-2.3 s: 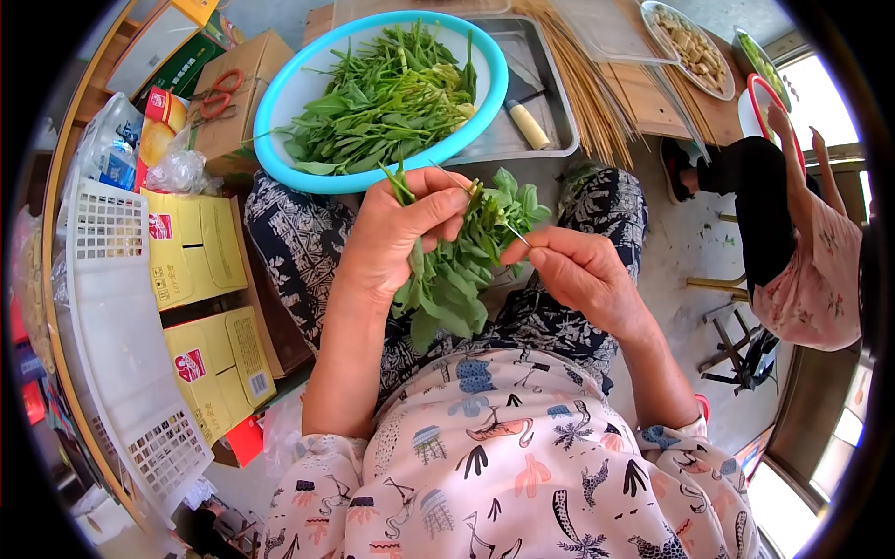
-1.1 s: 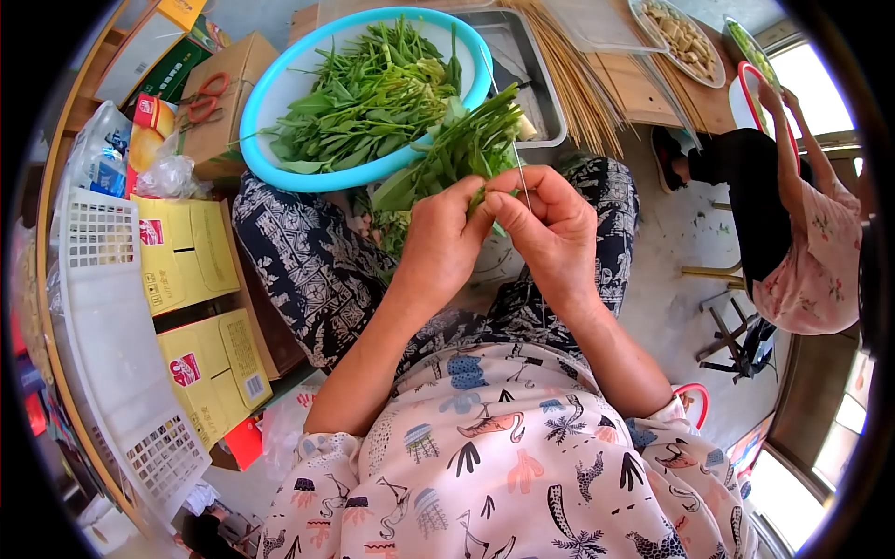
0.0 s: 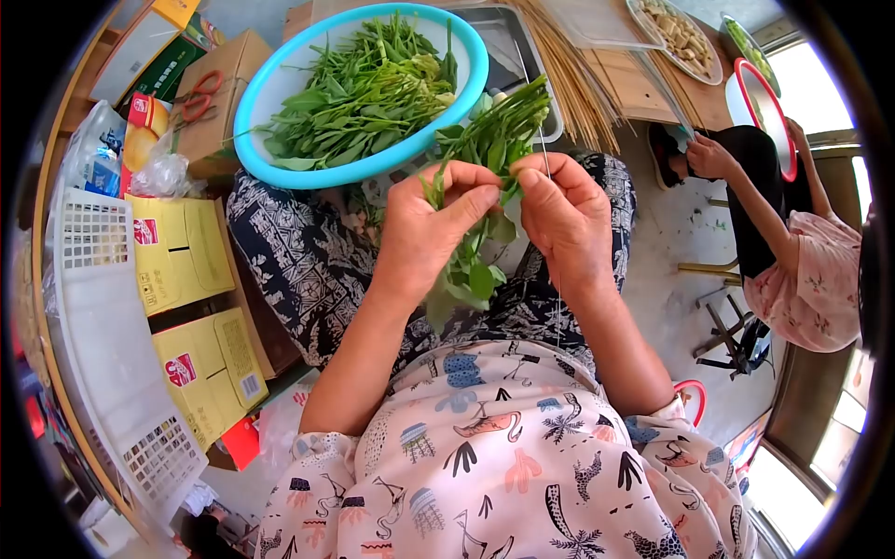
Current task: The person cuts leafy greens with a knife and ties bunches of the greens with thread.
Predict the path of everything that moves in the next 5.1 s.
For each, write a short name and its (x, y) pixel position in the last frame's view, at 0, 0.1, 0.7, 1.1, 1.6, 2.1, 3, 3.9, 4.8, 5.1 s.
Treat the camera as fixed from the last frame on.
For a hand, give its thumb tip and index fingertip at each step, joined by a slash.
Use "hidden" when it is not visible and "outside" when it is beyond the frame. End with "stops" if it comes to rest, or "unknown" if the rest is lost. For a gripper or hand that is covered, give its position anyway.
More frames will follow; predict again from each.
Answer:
skewered bunch of leafy greens: (496, 133) (505, 150) (488, 215) (490, 215) (490, 216) (490, 214) (487, 214) (486, 143) (497, 131) (518, 200)
thin metal skewer: (547, 165) (544, 167) (525, 233) (524, 234) (524, 237) (524, 239) (518, 223) (535, 179) (554, 169) (547, 224)
handful of leafy green sprigs: (464, 263) (454, 268) (427, 264) (427, 263) (422, 261) (416, 260) (427, 267) (437, 298) (476, 266) (436, 261)
left hand: (492, 192)/(492, 183) (471, 179)/(471, 174) (432, 158)/(436, 152) (431, 156)/(435, 150) (432, 160)/(435, 154) (432, 165)/(432, 157) (466, 185)/(465, 177) (491, 203)/(509, 195) (505, 198)/(507, 187) (434, 163)/(443, 158)
right hand: (528, 171)/(517, 170) (542, 182)/(521, 181) (536, 251)/(519, 251) (535, 254)/(518, 253) (537, 255)/(519, 257) (535, 257)/(517, 259) (529, 241)/(511, 250) (516, 189)/(510, 193) (534, 173)/(524, 178) (558, 240)/(532, 241)

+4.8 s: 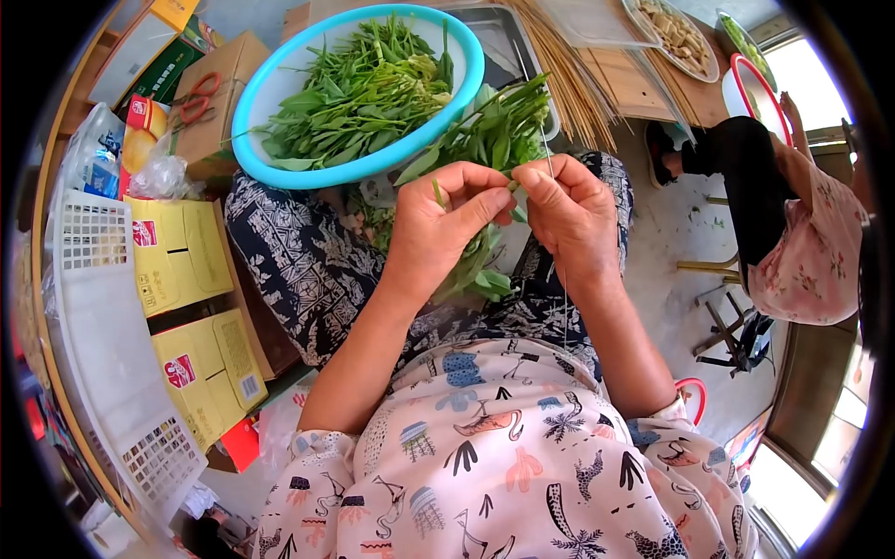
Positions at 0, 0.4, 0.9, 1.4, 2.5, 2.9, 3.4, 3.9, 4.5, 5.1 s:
skewered bunch of leafy greens: (492, 129) (514, 197) (492, 210) hidden (486, 217) (487, 220) (488, 218) (490, 219) (488, 221) (480, 223)
thin metal skewer: (550, 165) (544, 220) (526, 234) hidden (522, 233) (524, 239) (527, 238) (528, 240) (526, 243) (521, 247)
handful of leafy green sprigs: (473, 263) (433, 258) (430, 260) hidden (432, 262) (424, 260) (425, 260) (426, 262) (421, 264) (410, 264)
left hand: (501, 195)/(504, 184) (430, 161)/(439, 156) (429, 158)/(440, 151) unknown
right hand: (530, 169)/(519, 175) (555, 236)/(529, 238) (539, 254)/(521, 256) unknown

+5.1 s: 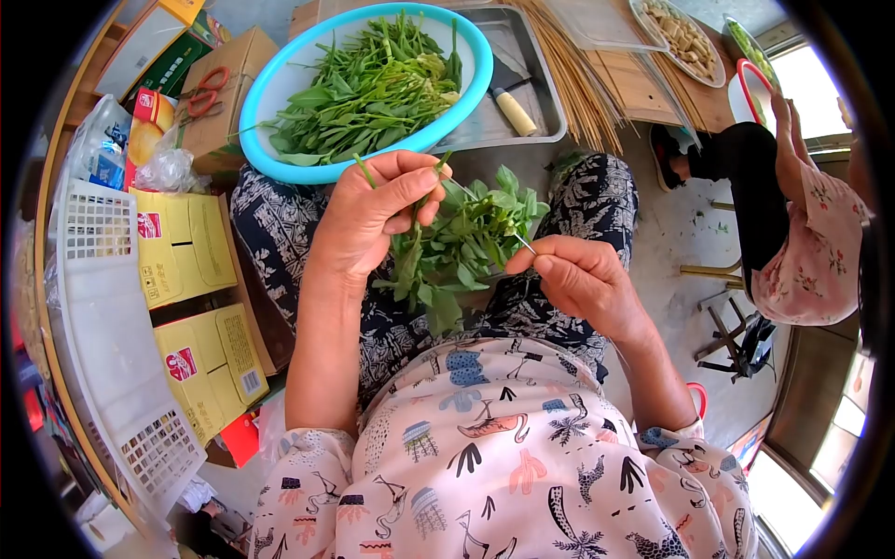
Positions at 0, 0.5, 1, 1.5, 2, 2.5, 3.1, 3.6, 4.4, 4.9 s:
skewered bunch of leafy greens: (487, 221) (484, 228) (483, 229) (482, 205) (499, 136) (510, 188) (493, 198) (477, 209) stops
thin metal skewer: (527, 246) (524, 249) (523, 249) (541, 206) (542, 187) (538, 219) (520, 232) (519, 230) (524, 231) (525, 234)
handful of leafy green sprigs: (417, 260) (414, 261) (412, 262) (431, 254) (391, 251) (420, 249) (421, 246) (418, 251) (413, 252) (410, 254)
right hand: (540, 260)/(515, 271) (537, 264)/(511, 276) (532, 260)/(501, 276) (538, 226)/(516, 234) (518, 189)/(515, 190) (550, 231)/(525, 238) (531, 250)/(511, 254) (531, 247)/(508, 252) (536, 248)/(513, 254) (539, 250)/(514, 257)

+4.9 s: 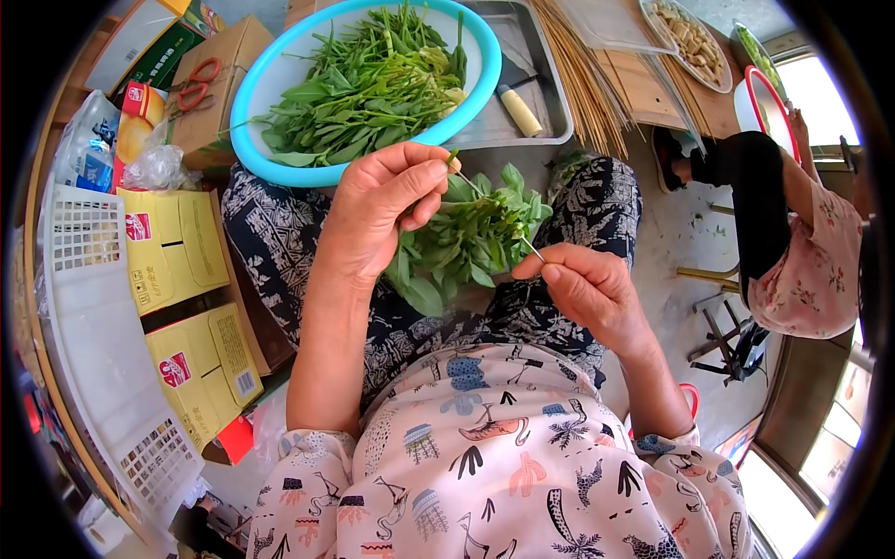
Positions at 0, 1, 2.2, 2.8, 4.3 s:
skewered bunch of leafy greens: (485, 224) (478, 249) (489, 262) hidden (474, 237)
left hand: (440, 164)/(450, 165) (492, 216)/(498, 201) (477, 233)/(494, 211) (388, 117)/(386, 92) (222, 17)/(230, 12)
right hand: (550, 269)/(523, 275) (564, 254)/(532, 277) (546, 266)/(521, 292) unknown

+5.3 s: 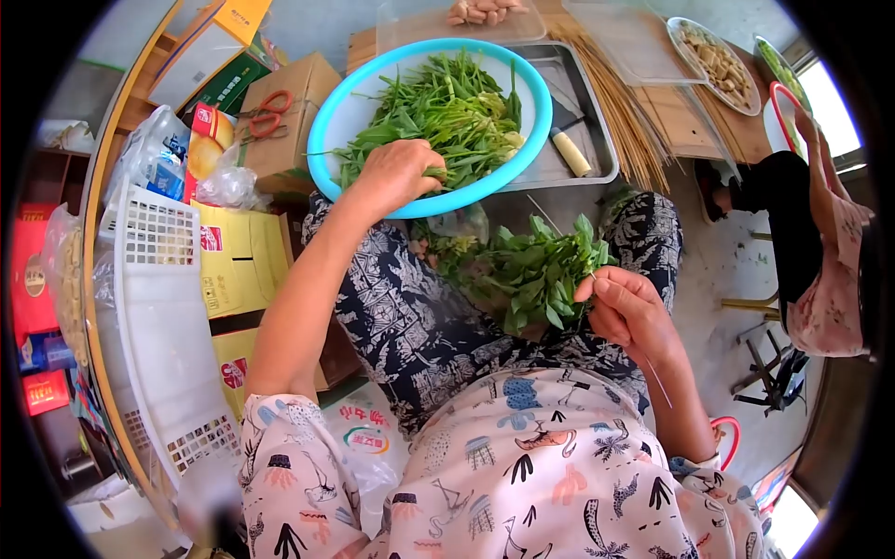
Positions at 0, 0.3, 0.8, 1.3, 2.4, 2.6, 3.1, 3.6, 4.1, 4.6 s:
skewered bunch of leafy greens: (543, 273) (546, 273) (548, 260) (545, 249) (548, 267) hidden hidden hidden hidden (544, 269)
handful of leafy green sprigs: (420, 168) (419, 168) (345, 170) (446, 231) (472, 244) (471, 245) (470, 247) stops
left hand: (436, 187)/(436, 170) (432, 183)/(432, 167) (346, 113)/(354, 98) (457, 176)/(457, 169) (486, 190)/(489, 186) (486, 192)/(488, 187) (486, 195)/(490, 190) (486, 195)/(493, 193) (485, 197)/(494, 197) (488, 203)/(495, 204)

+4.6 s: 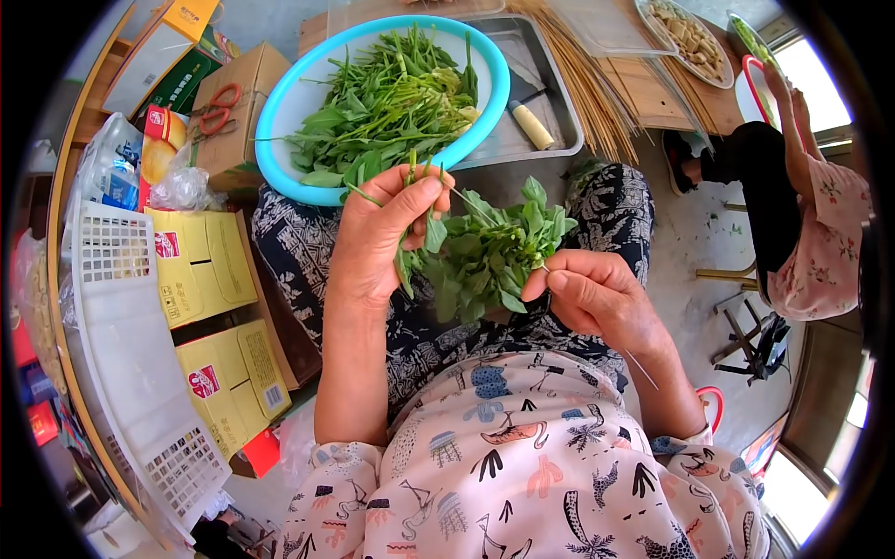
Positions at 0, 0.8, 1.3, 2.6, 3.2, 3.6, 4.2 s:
skewered bunch of leafy greens: (503, 249) (502, 249) (520, 207) (515, 212) (517, 246) (513, 253) hidden
thin metal skewer: (547, 268) (540, 261) (566, 226) (555, 225) (550, 270) (551, 271) hidden
handful of leafy green sprigs: (417, 238) (432, 262) (442, 261) (443, 260) (442, 248) stops
left hand: (436, 181)/(445, 181) (465, 202)/(471, 201) (469, 196)/(483, 201) (461, 193)/(464, 183) (449, 179)/(454, 173) (448, 180)/(456, 176) (448, 187)/(455, 183)
right hand: (555, 272)/(530, 296) (548, 265)/(524, 291) (549, 234)/(537, 231) (560, 232)/(535, 246) (558, 280)/(537, 294) (557, 280)/(536, 296) unknown

